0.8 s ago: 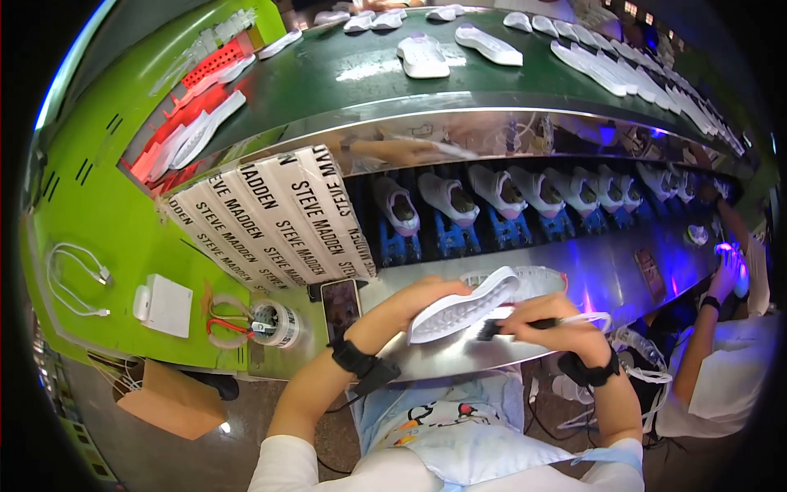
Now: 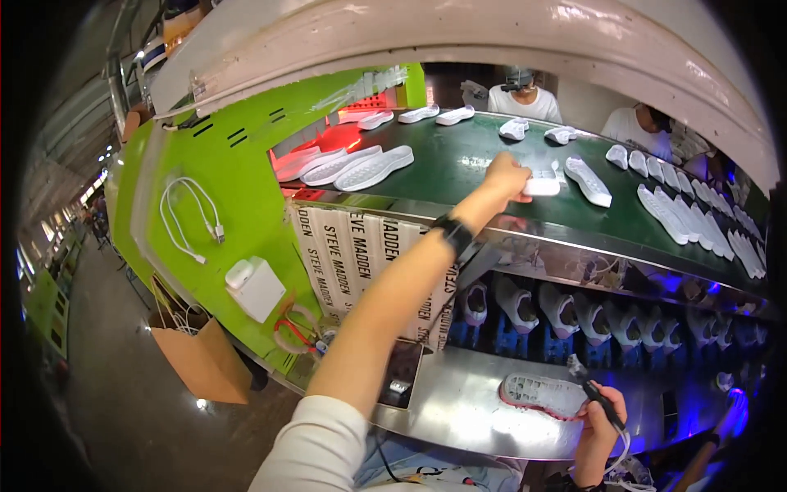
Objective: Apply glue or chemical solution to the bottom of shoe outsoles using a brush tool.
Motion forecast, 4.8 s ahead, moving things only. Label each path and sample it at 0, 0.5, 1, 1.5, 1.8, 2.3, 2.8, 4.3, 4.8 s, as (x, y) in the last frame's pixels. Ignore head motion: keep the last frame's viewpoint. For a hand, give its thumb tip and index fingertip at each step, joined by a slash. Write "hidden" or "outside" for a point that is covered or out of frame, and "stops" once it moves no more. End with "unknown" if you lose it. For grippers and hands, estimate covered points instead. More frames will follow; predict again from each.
black glue brush with tube: (595, 394) (490, 423) (491, 431) (552, 408) (504, 421) (521, 425) (544, 424) (604, 398) (528, 420)
white shoe outsole: (536, 183) (479, 397) (501, 385) (505, 395) (496, 381) (511, 377) (525, 399) (402, 162) (402, 162)
white shoe outsole: (588, 181) (588, 181) (588, 181) (588, 181) (588, 181) (588, 181) (588, 181) (549, 188) (494, 403)
left hand: (528, 173)/(519, 166) (454, 388)/(477, 391) (480, 371)/(502, 382) (483, 364)/(512, 380) (479, 376)/(507, 371) (494, 364)/(526, 373) (520, 384)/(525, 396) (541, 177)/(534, 167) (472, 387)/(500, 395)
right hand: (594, 405)/(601, 388) (481, 422)/(482, 412) (487, 440)/(480, 428) (537, 420)/(535, 405) (493, 419)/(494, 406) (511, 425)/(499, 427) (532, 429)/(524, 428) (607, 406)/(610, 390) (521, 422)/(519, 410)

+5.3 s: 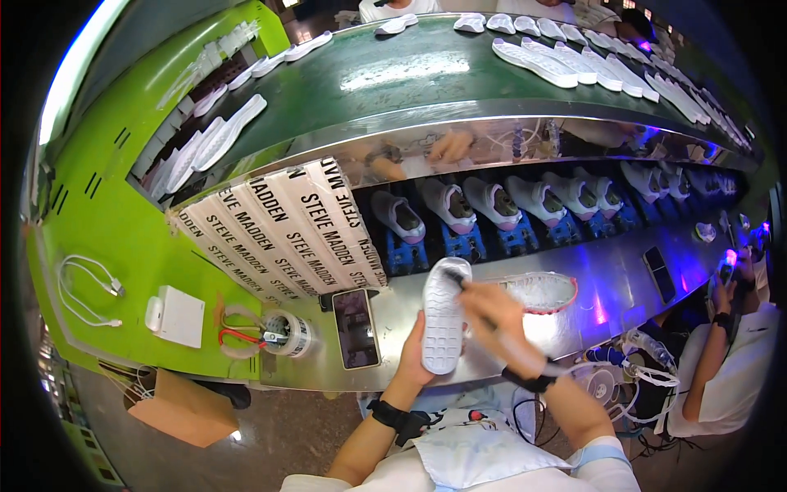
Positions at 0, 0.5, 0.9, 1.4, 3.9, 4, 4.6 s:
black glue brush with tube: (482, 312) (455, 347) (486, 351) (489, 321) (628, 297) (623, 297) (491, 353)
white shoe outsole: (444, 316) (424, 282) (459, 332) (459, 303) (238, 108) stops
white shoe outsole: (534, 63) (534, 63) (534, 63) (534, 63) (511, 62) (497, 80) (471, 317)
left hand: (420, 312)/(452, 306) (397, 285)/(433, 280) (475, 305)/(486, 321) (439, 303)/(477, 290) (492, 65)/(479, 59) (482, 83)/(472, 71) (437, 312)/(471, 305)
right hand: (468, 308)/(463, 298) (444, 353)/(433, 342) (480, 362)/(467, 359) (482, 328)/(476, 314) (623, 320)/(628, 299) (622, 320)/(626, 299) (485, 357)/(478, 341)

